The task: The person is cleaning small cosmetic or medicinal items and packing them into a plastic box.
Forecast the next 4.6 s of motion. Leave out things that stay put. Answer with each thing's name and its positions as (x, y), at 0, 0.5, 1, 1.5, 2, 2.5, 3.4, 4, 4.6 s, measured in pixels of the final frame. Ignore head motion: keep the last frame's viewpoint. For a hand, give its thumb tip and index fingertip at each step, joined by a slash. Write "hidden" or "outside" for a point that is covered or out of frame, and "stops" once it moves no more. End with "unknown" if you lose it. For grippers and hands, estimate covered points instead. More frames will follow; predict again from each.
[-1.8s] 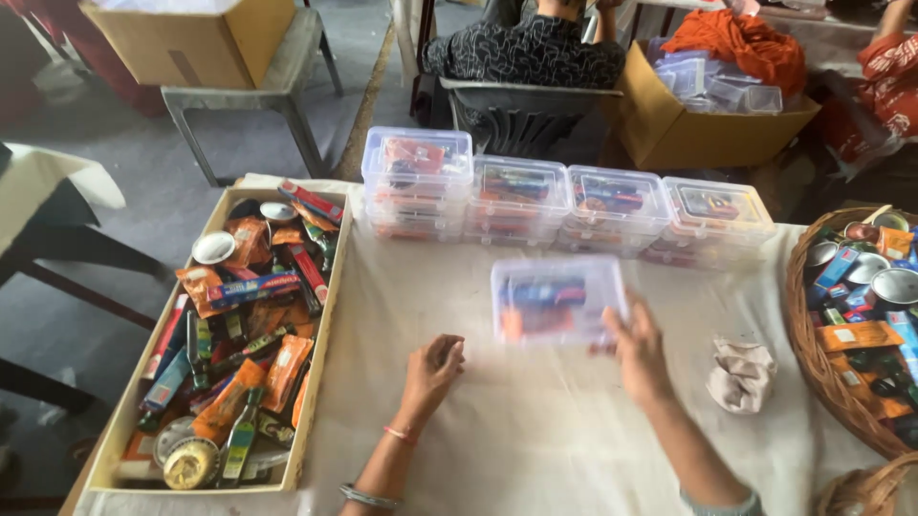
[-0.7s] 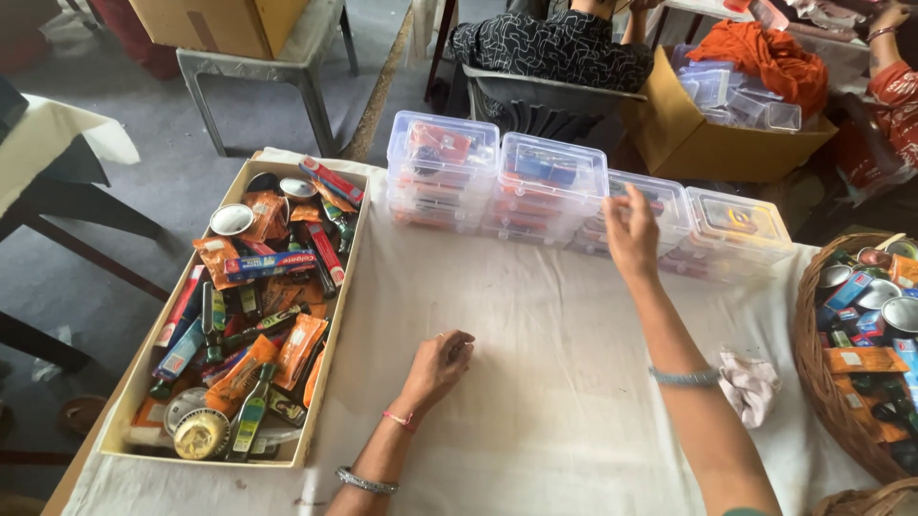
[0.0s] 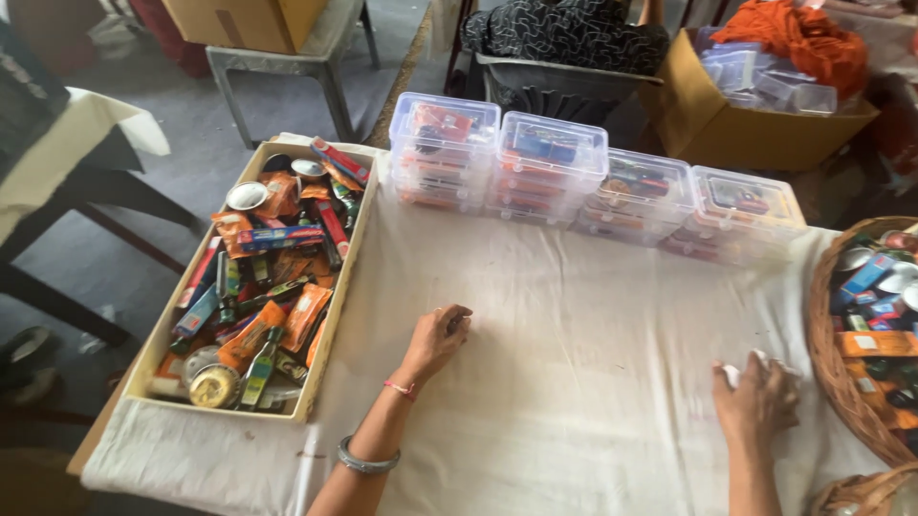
crumpled white cloth: (749, 373) (726, 371) (536, 332) (541, 338) (545, 335) (546, 336) (548, 339) (547, 337) (543, 333)
red and blue toothpaste carton: (281, 236) (281, 236) (281, 236) (278, 241) (292, 266) (431, 362) stops
small dark green bottle: (227, 285) (227, 285) (227, 285) (227, 285) (227, 285) (227, 285) (245, 320) (438, 320) (438, 320)
left hand: (469, 321)/(470, 315) (465, 319)/(466, 314) (444, 354)/(446, 345) (270, 260)/(252, 227) (299, 288)/(286, 279) (378, 322)/(364, 287) (221, 343)/(214, 340) (398, 339)/(392, 322) (329, 235)/(324, 224)
right hand: (712, 368)/(748, 352) (709, 361)/(717, 360) (526, 360)/(533, 321) (533, 350)/(538, 319) stops

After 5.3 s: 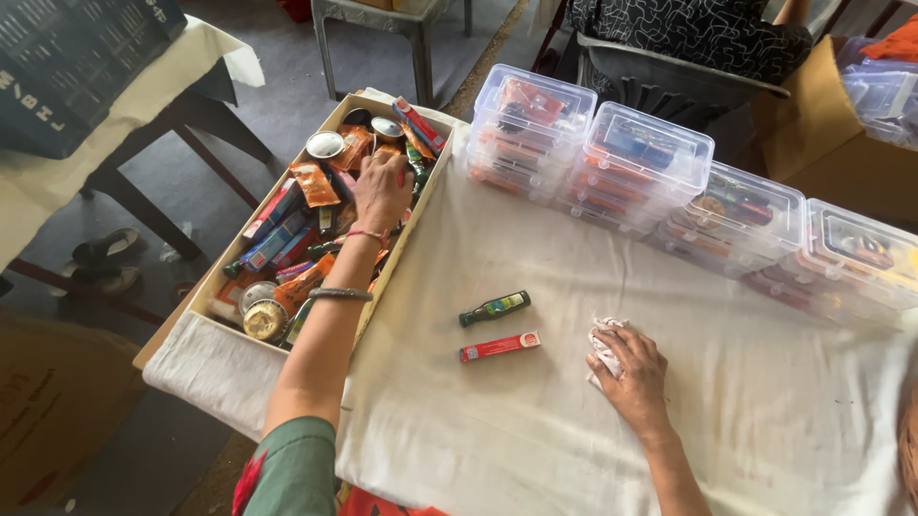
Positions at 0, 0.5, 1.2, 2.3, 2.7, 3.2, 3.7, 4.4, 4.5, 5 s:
crumpled white cloth: (605, 348) (607, 350) (623, 336) (569, 361) (559, 344) (540, 347) (551, 335) (502, 358) (517, 349) (509, 356)
small orange sachet: (417, 142) (418, 154) (590, 312) hidden hidden hidden hidden (520, 315) (532, 320) (526, 315)
left hand: (410, 174)/(401, 165) (403, 149)/(397, 150) (551, 324)/(571, 308) (540, 334)/(541, 310) (522, 327)/(537, 314) (516, 321)/(544, 306) (514, 318)/(565, 323) (486, 302)/(530, 299) (490, 307)/(534, 307) (488, 303)/(529, 296)
right hand: (589, 359)/(596, 334) (591, 359)/(595, 337) (609, 344)/(613, 332) (566, 388)/(578, 355) (547, 356)/(566, 331) (529, 367)/(544, 339) (538, 357)/(546, 325) (499, 386)/(499, 350) (502, 383)/(508, 345) (499, 383)/(499, 345)

